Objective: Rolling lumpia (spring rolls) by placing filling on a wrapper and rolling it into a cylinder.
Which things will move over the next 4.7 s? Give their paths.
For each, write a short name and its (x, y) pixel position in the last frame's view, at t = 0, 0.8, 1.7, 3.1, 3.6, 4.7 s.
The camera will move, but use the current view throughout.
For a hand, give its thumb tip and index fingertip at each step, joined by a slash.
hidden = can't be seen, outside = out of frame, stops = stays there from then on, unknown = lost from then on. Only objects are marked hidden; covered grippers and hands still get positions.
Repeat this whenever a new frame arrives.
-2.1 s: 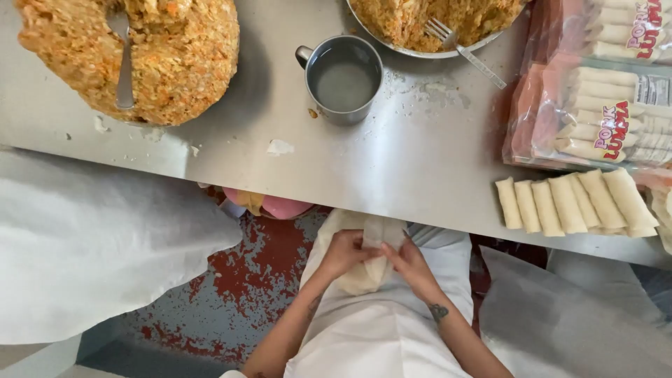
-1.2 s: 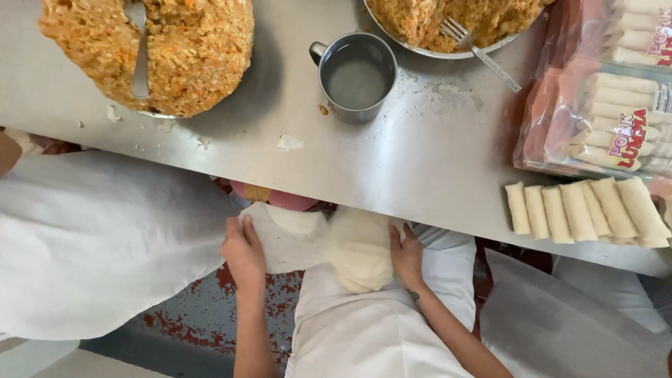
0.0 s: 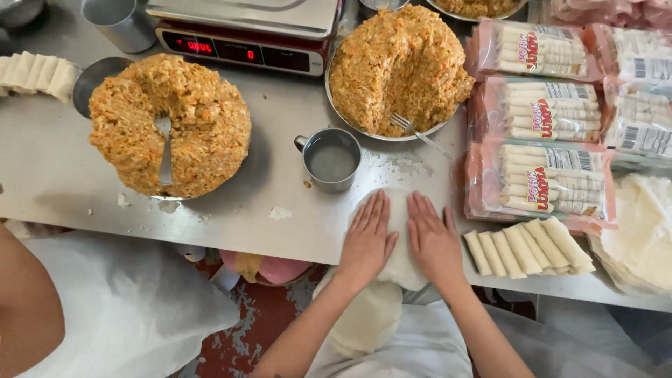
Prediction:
metal fork: (421, 136) (421, 136) (421, 136) (423, 125) (422, 253) (424, 246)
left hand: (395, 233)/(387, 199) (405, 262)/(383, 213) (402, 259)/(372, 206) (401, 241)/(381, 201) (370, 276)/(385, 227) (384, 273)/(384, 227)
right hand: (411, 221)/(410, 197) (380, 176)/(377, 156) (414, 208)/(410, 173) (433, 127)/(419, 122) (425, 258)/(423, 253) (434, 254)/(430, 247)

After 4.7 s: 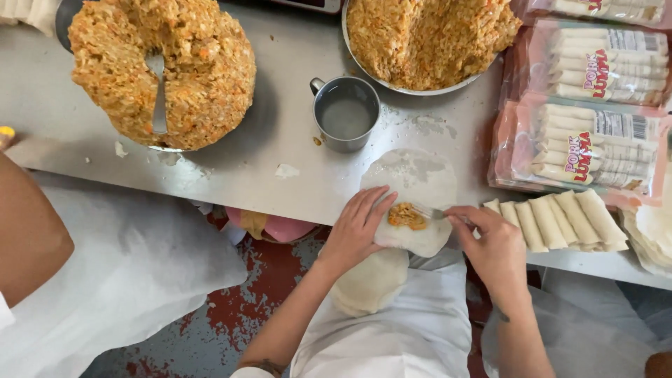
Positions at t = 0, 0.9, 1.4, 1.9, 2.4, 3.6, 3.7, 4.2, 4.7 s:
metal fork: (441, 214) (448, 88) stops
lumpia wrapper: (410, 203) (413, 187) (411, 194) (411, 189) (413, 189) (414, 186) (414, 186) (414, 184) (413, 179)
left hand: (395, 240)/(399, 192) (394, 181)/(399, 177) (393, 234)/(403, 209) (393, 199)/(395, 197) (379, 202)/(369, 204) (419, 223)/(406, 197) (419, 223)/(406, 195) (406, 220)/(406, 196) (408, 191)/(413, 185)
right hand: (451, 223)/(447, 216) (450, 147)/(442, 115) (425, 232)/(418, 208) (433, 199)/(433, 202) (444, 202)/(455, 210) (426, 187)/(409, 159) (436, 172)/(420, 145) (444, 150)/(413, 138) (421, 192)/(417, 182)

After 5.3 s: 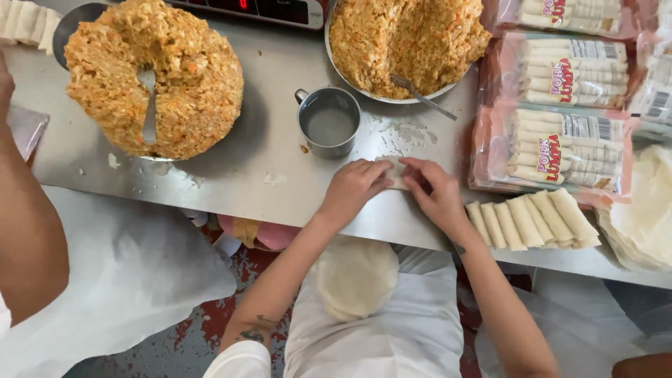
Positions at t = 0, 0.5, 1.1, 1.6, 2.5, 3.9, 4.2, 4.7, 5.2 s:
lumpia wrapper: (396, 176) (393, 165) (388, 227) (525, 227) hidden hidden hidden hidden hidden
lumpia wrapper: hidden hidden hidden hidden (368, 269) (281, 270) (261, 256) (405, 241) (394, 205)
left hand: (390, 184)/(394, 167) (391, 169)/(392, 161) (380, 235)/(388, 217) (340, 210)/(340, 195) (366, 277)/(361, 265) (233, 249)/(236, 254) (301, 254)/(290, 238) (359, 258)/(368, 237) (396, 215)/(387, 181)
right hand: (404, 180)/(402, 161) (402, 171)/(395, 160) (388, 237)/(389, 214) (532, 249)/(554, 230) (375, 273)/(389, 251) (382, 253)/(387, 254) (375, 278)/(393, 252) (424, 238)/(429, 251) (400, 198)/(409, 170)

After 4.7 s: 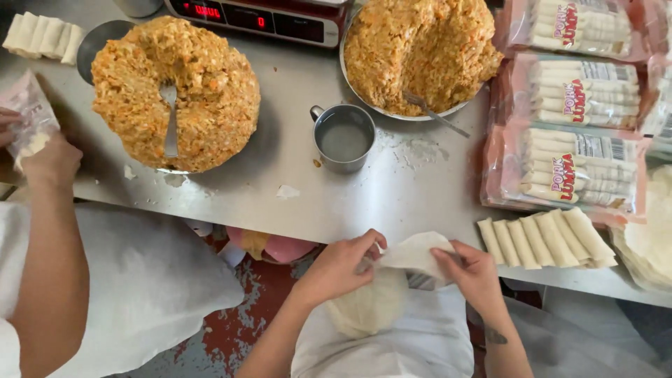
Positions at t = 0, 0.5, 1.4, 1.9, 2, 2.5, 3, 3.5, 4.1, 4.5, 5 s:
metal fork: (436, 116) (436, 116) (436, 116) (436, 116) (436, 116) (436, 116) (436, 116) (436, 116) (435, 112) (432, 95) (438, 106)
lumpia wrapper: (416, 255) (405, 219) (398, 217) (400, 223) (398, 221) (404, 220) (399, 224) (407, 221) (399, 221) stops
left hand: (370, 272)/(380, 251) (408, 228)/(399, 195) (413, 277)/(425, 244) (398, 252)/(380, 220) (378, 244)/(371, 217) (408, 261)/(369, 207) (400, 224)/(377, 193) (425, 246)/(402, 187) (431, 264)/(432, 209) (429, 247)/(427, 208) (431, 247)/(424, 206)
right hand: (435, 253)/(440, 266) (411, 212)/(421, 185) (330, 159)/(336, 135) (377, 160)/(372, 141) (400, 184)/(385, 162) (375, 219)/(357, 190) (383, 171)/(368, 138) (419, 209)/(412, 180) (433, 126)/(454, 108) (424, 80)/(415, 68) (442, 114)/(430, 104)

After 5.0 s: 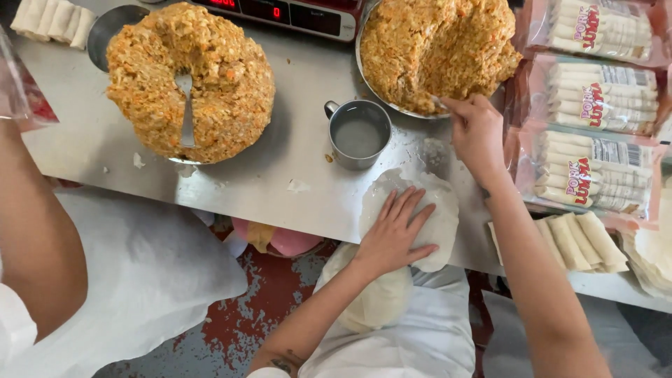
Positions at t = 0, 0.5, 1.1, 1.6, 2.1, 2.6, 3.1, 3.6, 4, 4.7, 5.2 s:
metal fork: (452, 106) (460, 221) (428, 242) (466, 175) (448, 116) stops
lumpia wrapper: (411, 219) (411, 219) (411, 219) (411, 219) (406, 210) (407, 209) (411, 208) (409, 206) (409, 204) (408, 197) (413, 179)
left hand: (439, 247)/(434, 205) (405, 254)/(395, 201) (409, 259)/(402, 218) (401, 257)/(395, 252) (406, 237)/(411, 214) (385, 217)/(388, 215) (384, 209)/(367, 185) (404, 231)/(405, 221) (401, 227)/(405, 208) (407, 201)/(409, 196) (400, 177)/(404, 170)
right hand: (455, 114)/(443, 103) (460, 229)/(460, 220) (431, 246)/(427, 239) (475, 183)/(476, 181) (410, 234)/(412, 204) (437, 222)/(426, 219) (431, 219)/(449, 214) (418, 224)/(440, 210) (404, 230)/(409, 213) (418, 205)/(421, 197) (430, 176)/(422, 172)

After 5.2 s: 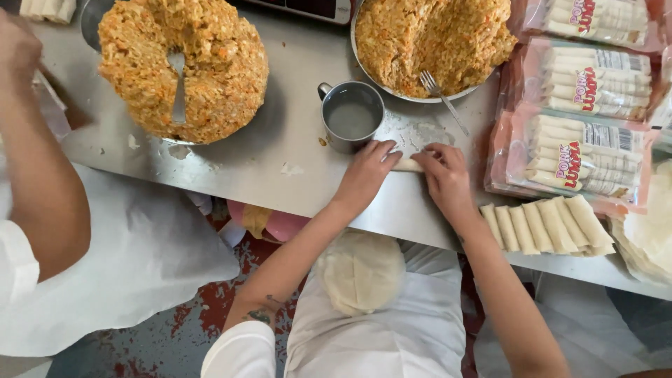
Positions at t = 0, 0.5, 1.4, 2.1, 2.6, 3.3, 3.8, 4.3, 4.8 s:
lumpia wrapper: (407, 165) (401, 234) (571, 220) stops
lumpia wrapper: hidden hidden hidden (358, 268) (403, 249) (398, 209) (400, 210) (403, 205) (412, 208)
left hand: (395, 163)/(399, 156) (398, 240)/(401, 227) (369, 237)/(372, 227) (375, 314)/(382, 283) (381, 230)/(384, 215) (422, 230)/(419, 192) (408, 236)/(390, 188) (405, 235)/(377, 183) (418, 217)/(385, 168)
right hand: (425, 161)/(417, 157) (413, 238)/(406, 225) (576, 226)/(651, 219) (398, 281)/(392, 278) (442, 238)/(446, 226) (362, 151)/(354, 129) (379, 160)/(381, 137) (401, 176)/(393, 147) (450, 142)/(459, 123)

